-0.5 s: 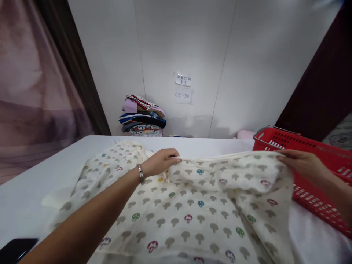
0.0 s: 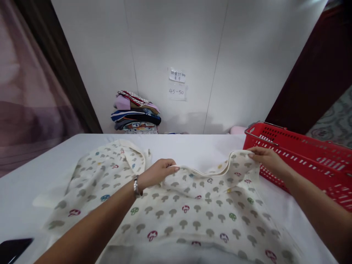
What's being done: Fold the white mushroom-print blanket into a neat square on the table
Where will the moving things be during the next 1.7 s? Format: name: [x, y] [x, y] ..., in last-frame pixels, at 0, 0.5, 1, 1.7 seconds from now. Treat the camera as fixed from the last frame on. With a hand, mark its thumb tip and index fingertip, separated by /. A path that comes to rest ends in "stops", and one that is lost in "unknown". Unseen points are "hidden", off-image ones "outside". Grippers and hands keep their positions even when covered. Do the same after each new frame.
white mushroom-print blanket: [173, 205] [153, 212] [162, 212] [159, 212]
left hand: [181, 169]/[176, 175] [199, 192]/[196, 194] [169, 202]/[172, 182] [153, 190]/[154, 191]
right hand: [247, 155]/[245, 155] [196, 198]/[190, 190] [209, 201]/[210, 205] [206, 220]/[209, 226]

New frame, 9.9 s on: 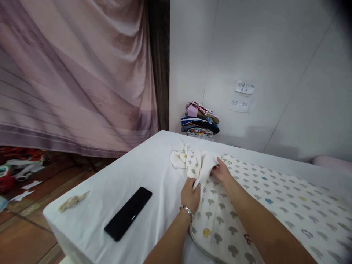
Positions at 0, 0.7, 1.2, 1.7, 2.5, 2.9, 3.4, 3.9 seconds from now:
white mushroom-print blanket: [247, 202] [243, 190] [244, 183] [225, 189] [213, 196] [214, 197] [209, 196] [208, 196]
left hand: [198, 185]/[199, 183] [194, 156]/[194, 159] [182, 131]/[181, 133] [153, 180]/[153, 175] [160, 180]/[160, 187] [164, 164]/[165, 163] [174, 179]/[175, 167] [174, 167]/[173, 166]
right hand: [216, 155]/[212, 157] [209, 158]/[209, 154] [213, 156]/[211, 154] [213, 143]/[210, 143] [192, 165]/[197, 169] [189, 165]/[189, 164] [188, 155]/[179, 156] [186, 152]/[178, 152]

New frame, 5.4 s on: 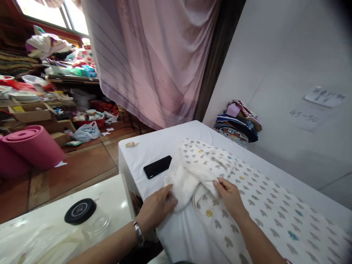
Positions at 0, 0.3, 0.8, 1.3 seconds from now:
white mushroom-print blanket: [245, 198] [245, 196] [240, 189] [233, 185]
left hand: [173, 202]/[172, 187] [177, 204]/[175, 186] [184, 198]/[183, 181] [178, 188]/[173, 178]
right hand: [214, 182]/[210, 183] [208, 181]/[205, 183] [204, 182]/[202, 183] [187, 188]/[179, 182]

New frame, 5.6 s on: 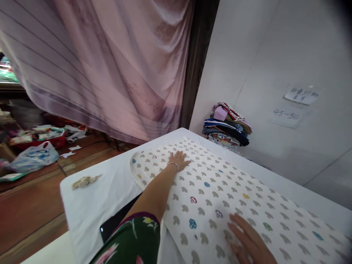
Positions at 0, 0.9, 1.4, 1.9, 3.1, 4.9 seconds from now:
white mushroom-print blanket: [220, 194] [236, 211] [259, 238] [246, 232] [271, 263] [262, 248]
left hand: [191, 161]/[187, 154] [192, 182]/[185, 170] [191, 193]/[186, 179] outside/[248, 253] outside [166, 229]/[177, 223]
right hand: [232, 249]/[225, 228] [238, 250]/[233, 225] unknown

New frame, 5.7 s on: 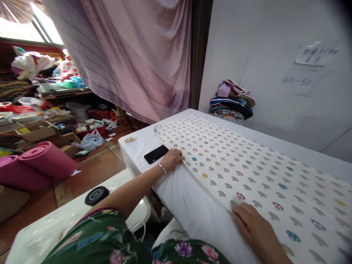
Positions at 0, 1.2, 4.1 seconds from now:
white mushroom-print blanket: [239, 161] [254, 174] [223, 165]
right hand: [236, 215]/[232, 213] [249, 224]/[235, 211] outside

